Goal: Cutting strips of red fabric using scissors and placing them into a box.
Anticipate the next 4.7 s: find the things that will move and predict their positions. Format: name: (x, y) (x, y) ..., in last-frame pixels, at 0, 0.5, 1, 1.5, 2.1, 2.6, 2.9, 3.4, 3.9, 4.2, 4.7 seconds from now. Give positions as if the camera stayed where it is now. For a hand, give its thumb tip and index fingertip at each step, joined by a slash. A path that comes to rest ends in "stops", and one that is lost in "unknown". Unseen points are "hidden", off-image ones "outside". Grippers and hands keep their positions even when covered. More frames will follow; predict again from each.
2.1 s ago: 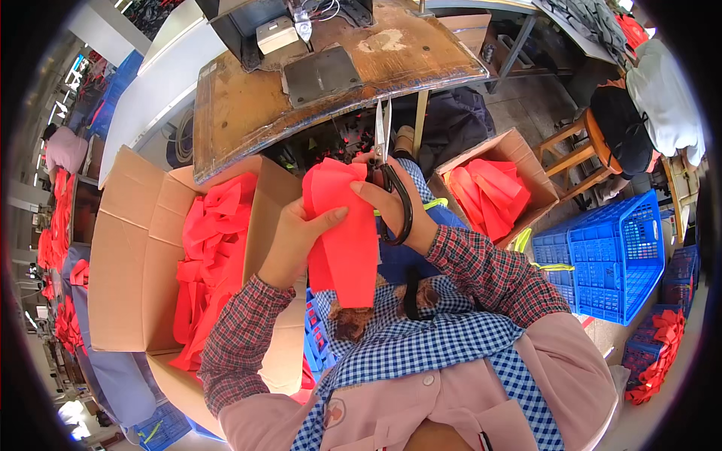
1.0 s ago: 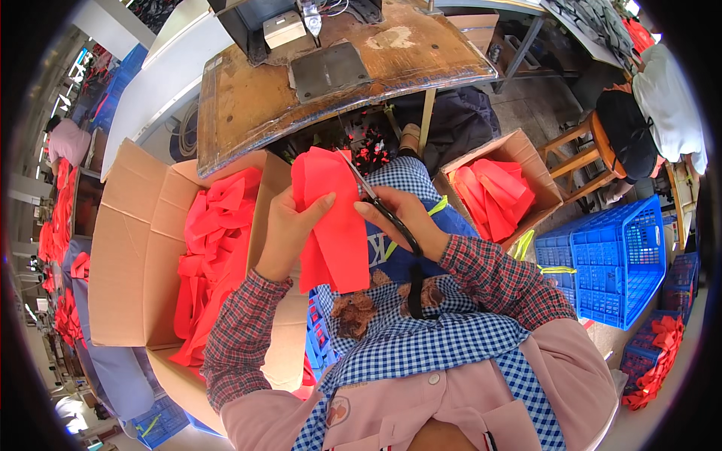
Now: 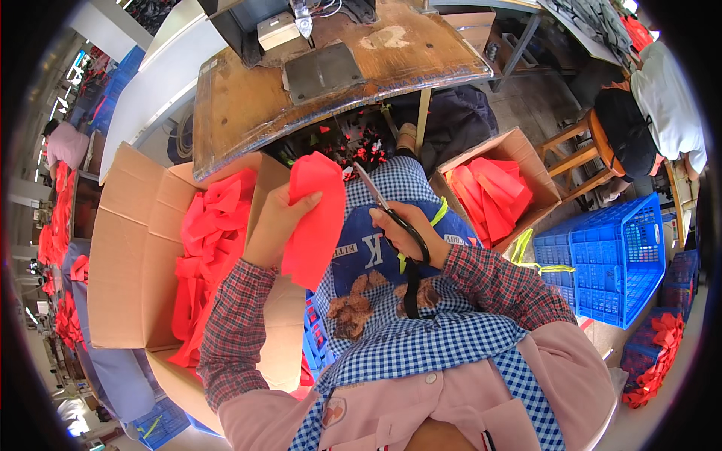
black-handled scissors: (389, 211) (410, 188) (407, 187) (404, 188) (401, 190) (416, 192) (411, 187) (418, 182) (413, 187) (392, 176) (381, 185)
red fabric piece: (314, 220) (255, 96) (261, 75) (259, 76) (324, 136) hidden hidden hidden hidden hidden hidden
red fabric piece: hidden hidden hidden hidden hidden hidden hidden hidden (166, 189) (352, 203) (348, 217)
left hand: (320, 194)/(324, 187) (263, 63)/(267, 59) (275, 48)/(276, 43) (274, 50)/(276, 45) (347, 108)/(353, 100) (392, 155)/(396, 132) (186, 236)/(180, 234) (201, 295)/(194, 296) (166, 215)/(166, 204) (321, 246)/(339, 225) (349, 214)/(348, 197)
right hand: (373, 213)/(378, 225) (399, 182)/(394, 197) (394, 185)/(396, 199) unknown

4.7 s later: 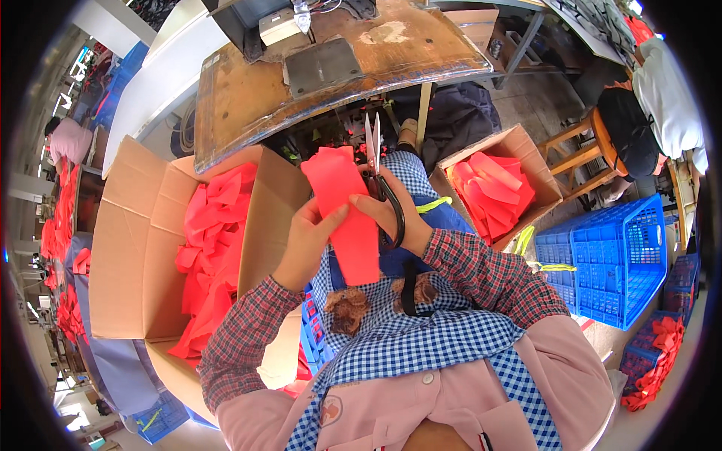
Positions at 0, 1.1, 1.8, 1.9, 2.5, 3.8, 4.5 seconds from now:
black-handled scissors: (378, 180) (371, 203) (375, 205) (375, 205) (382, 208) (404, 180) (402, 178)
red fabric piece: (344, 212) (326, 214) (329, 216) (329, 216) (333, 222) (258, 78) (258, 82)
left hand: (345, 208)/(346, 192) (327, 202)/(329, 193) (331, 204)/(333, 196) (332, 204)/(334, 196) (340, 214)/(340, 205) (265, 61)/(269, 59) (269, 66)/(273, 64)
right hand: (355, 196)/(355, 172) (351, 211)/(355, 205) (356, 209)/(362, 214) (357, 210)/(363, 215) (366, 211)/(371, 219) (392, 174)/(387, 190) (390, 175)/(386, 188)

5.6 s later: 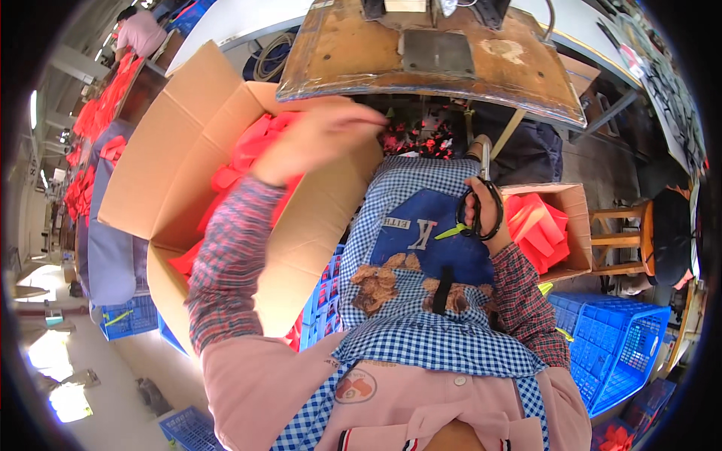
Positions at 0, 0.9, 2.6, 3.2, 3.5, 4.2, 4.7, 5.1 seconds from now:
black-handled scissors: (484, 188) (485, 188) (479, 196) (471, 196) (471, 201) (473, 209) (507, 219) (507, 210)
red fabric piece: hidden (234, 157) (416, 187) (423, 190) (420, 191) (420, 202) (510, 124) (519, 44)
left hand: (368, 131)/(379, 124) (220, 143)/(212, 141) (424, 165)/(428, 162) (432, 170)/(434, 165) (430, 169)/(431, 165) (434, 193)/(432, 186) (496, 100)/(502, 92) (494, 30)/(497, 16)
right hand: (476, 180)/(464, 184) (475, 181)/(466, 185) (463, 199)/(468, 185) (453, 201)/(459, 184) (455, 202)/(452, 195) (459, 208)/(459, 215) (509, 199)/(493, 204) (505, 201)/(492, 203)

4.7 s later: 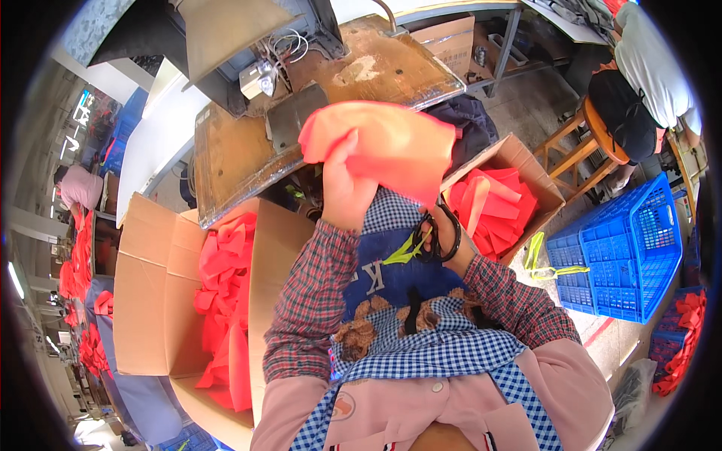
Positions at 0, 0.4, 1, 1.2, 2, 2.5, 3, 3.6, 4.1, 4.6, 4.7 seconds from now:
black-handled scissors: (440, 220) (439, 211) (437, 211) (436, 212) (440, 216) (445, 219) (441, 212) (402, 211) (433, 221) (408, 212) (406, 208)
red fabric piece: (381, 144) (353, 64) (338, 59) (339, 61) (394, 61) hidden hidden hidden hidden hidden hidden
red fabric piece: hidden hidden hidden hidden hidden hidden (231, 243) (290, 242) (375, 243) (335, 230) (341, 247)
left hand: (354, 135)/(359, 120) (322, 70)/(322, 51) (308, 69)/(308, 52) (309, 69)/(308, 52) (365, 59)/(368, 43) (435, 187)/(435, 161) (233, 244)/(229, 237) (272, 218)/(280, 207) (346, 265)/(347, 221) (323, 231)/(327, 223) (327, 229)/(331, 221)
right hand: (431, 201)/(421, 214) (432, 204)/(422, 212) (430, 206)/(419, 213) (429, 206)/(419, 213) (430, 208)/(419, 215) (437, 204)/(427, 210) (434, 200)/(424, 204) (382, 219)/(378, 201) (411, 209)/(403, 208) (388, 213)/(386, 212) (381, 222)/(387, 197)

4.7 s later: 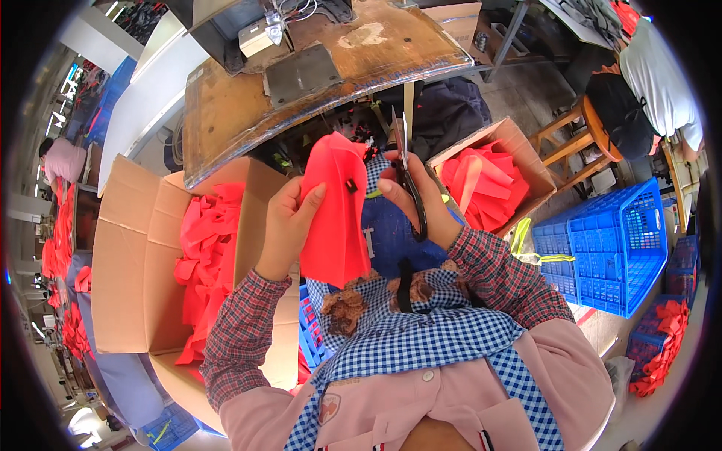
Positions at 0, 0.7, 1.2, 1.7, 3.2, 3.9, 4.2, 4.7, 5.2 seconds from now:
black-handled scissors: (406, 175) (386, 191) (376, 192) (381, 192) (438, 190) (436, 188) (436, 187) (439, 190) (438, 193)
red fabric piece: (335, 211) (323, 200) (335, 209) (334, 208) (347, 24) (342, 22) (346, 18) (361, 30) hidden
left hand: (322, 190)/(326, 183) (323, 187)/(317, 171) (334, 195)/(329, 180) (334, 199)/(330, 184) (320, 24)/(330, 14) (313, 17)/(325, 9) (317, 18)/(327, 9) (334, 26)/(344, 19) (432, 132)/(428, 107)
right hand: (380, 187)/(386, 163) (368, 200)/(371, 184) (358, 204)/(365, 189) (366, 204)/(365, 195) (432, 177)/(423, 188) (430, 178)/(420, 189) (429, 179)/(419, 189) (430, 181)/(420, 191) (430, 184)/(425, 189)

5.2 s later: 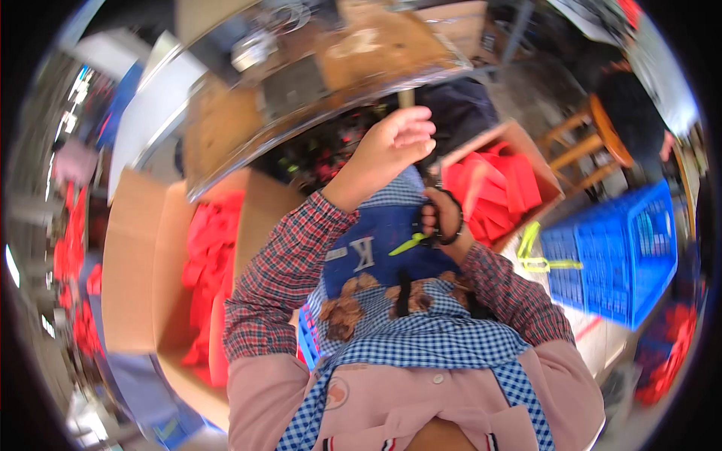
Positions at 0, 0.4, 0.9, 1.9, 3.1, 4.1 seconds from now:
black-handled scissors: (440, 201) (444, 195) (446, 194) (393, 168) (374, 202) (401, 196)
red fabric piece: hidden hidden (219, 220) (348, 222) (336, 220) (338, 214)
left hand: (427, 142)/(424, 116) (218, 232)/(210, 220) (216, 217)/(213, 219) (350, 208)/(350, 190) (335, 198)/(336, 188) (339, 195)/(340, 182)
right hand: (431, 191)/(427, 197) (436, 184)/(428, 188) (433, 185)/(428, 189) (361, 183)/(364, 161) (358, 215)/(362, 204) (388, 199)/(389, 211)

